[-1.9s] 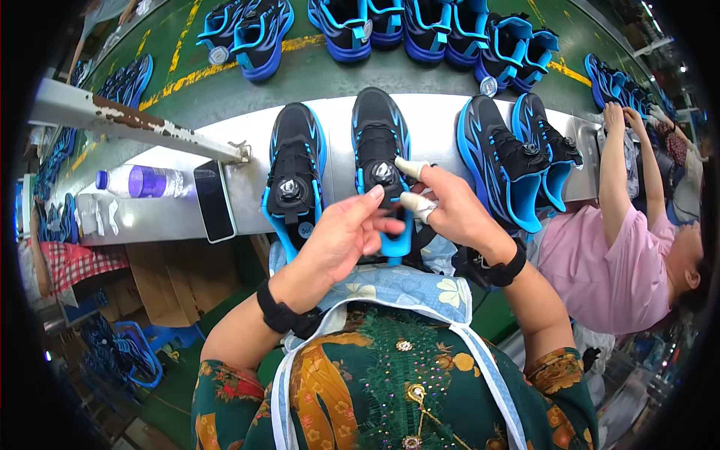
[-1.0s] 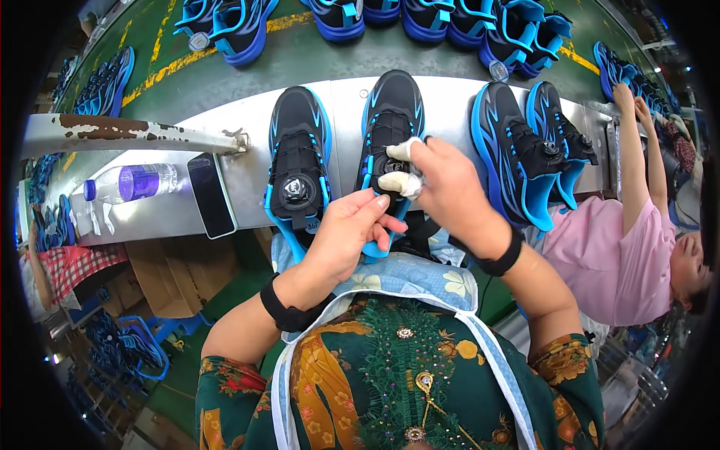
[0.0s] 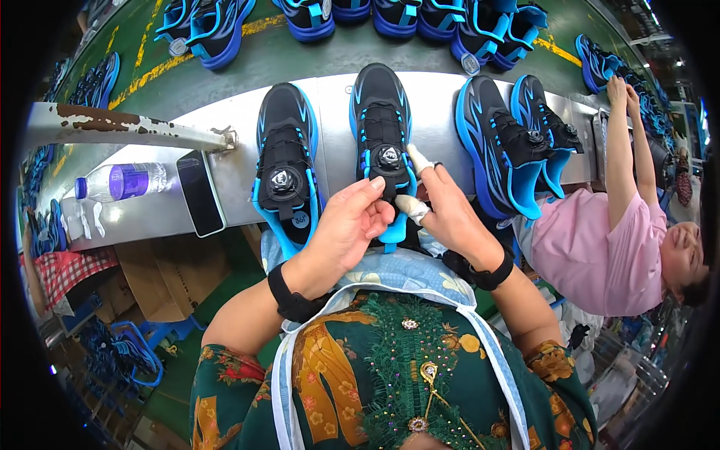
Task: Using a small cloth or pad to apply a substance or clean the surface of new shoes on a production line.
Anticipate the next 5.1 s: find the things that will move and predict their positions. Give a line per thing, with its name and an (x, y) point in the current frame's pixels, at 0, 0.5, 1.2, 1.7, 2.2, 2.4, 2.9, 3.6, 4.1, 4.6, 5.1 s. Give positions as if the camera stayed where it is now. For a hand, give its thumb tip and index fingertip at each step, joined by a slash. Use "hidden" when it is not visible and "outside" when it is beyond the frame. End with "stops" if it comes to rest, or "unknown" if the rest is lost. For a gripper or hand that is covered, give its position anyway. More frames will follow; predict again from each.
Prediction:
black and blue sneaker: (286, 163) (291, 172) (303, 171) (311, 171) (310, 171) (315, 167) (299, 159) outside outside stops
black and blue sneaker: (381, 146) (371, 155) (355, 154) (355, 154) (355, 154) (379, 152) (356, 164) outside outside stops
black and blue sneaker: (307, 17) (307, 17) (307, 17) (307, 17) (307, 17) (307, 17) (307, 17) (307, 17) (261, 21) (277, 115) (261, 127)
black and blue sneaker: (351, 9) (351, 9) (351, 9) (351, 9) (351, 9) (351, 9) (351, 9) (351, 9) outside (347, 158) (337, 172)
black and blue sneaker: (395, 16) (395, 16) (395, 16) (395, 16) (395, 16) (395, 16) outside outside outside stops
black and blue sneaker: (439, 18) (439, 18) (439, 18) (439, 18) (439, 18) (439, 18) (439, 18) (495, 10) (471, 3) stops
black and blue sneaker: (480, 32) (480, 32) (480, 32) (480, 32) (480, 32) (480, 32) (480, 32) (526, 28) (504, 27) stops
black and blue sneaker: (516, 37) (516, 37) (516, 37) (516, 37) (516, 37) (516, 37) (516, 37) (556, 28) (535, 36) stops
left hand: (379, 176)/(395, 186) (305, 189)/(293, 160) (304, 210)/(312, 168) (314, 202)/(312, 158) (301, 213)/(290, 160) (291, 198)/(299, 167) (329, 223)/(313, 161) outside (274, 42)/(270, 39) (298, 204)/(306, 192) (312, 228)/(321, 225)
right hand: (401, 207)/(412, 149) (366, 143)/(344, 111) (329, 147)/(306, 126) (330, 152)/(307, 124) (383, 136)/(355, 96) (406, 199)/(405, 127) (345, 21)/outside (480, 6)/outside (296, 35)/(306, 24) (372, 247)/(353, 235) (369, 181)/(325, 171)

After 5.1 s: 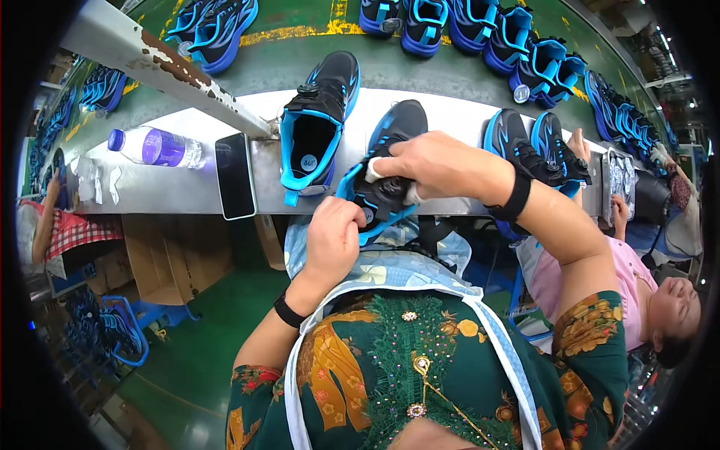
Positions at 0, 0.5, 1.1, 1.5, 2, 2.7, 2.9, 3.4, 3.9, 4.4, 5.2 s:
black and blue sneaker: (317, 121) (317, 121) (320, 130) (329, 128) (339, 156) (343, 158) stops
black and blue sneaker: (386, 174) (391, 162) (384, 190) (384, 190) (399, 176) (406, 175) (409, 175) (408, 181) (407, 179) stops
left hand: (354, 224)/(363, 222) (381, 200)/(383, 212) (291, 140)/(288, 141) (319, 153)/(330, 166) (368, 235)/(360, 213) (358, 175)/(360, 148) (356, 176)/(364, 150) (358, 178)/(361, 147) (353, 176)/(359, 150) (354, 177)/(357, 150) (356, 180)/(361, 145)
right hand: (413, 187)/(376, 171) (407, 195)/(391, 173) (338, 130)/(301, 108) (356, 138)/(317, 122) (410, 191)/(388, 166) (415, 205)/(418, 179) (413, 201)/(419, 174) (404, 206)/(413, 184) (414, 207)/(420, 182) (410, 200)/(427, 182) (412, 191)/(415, 160)

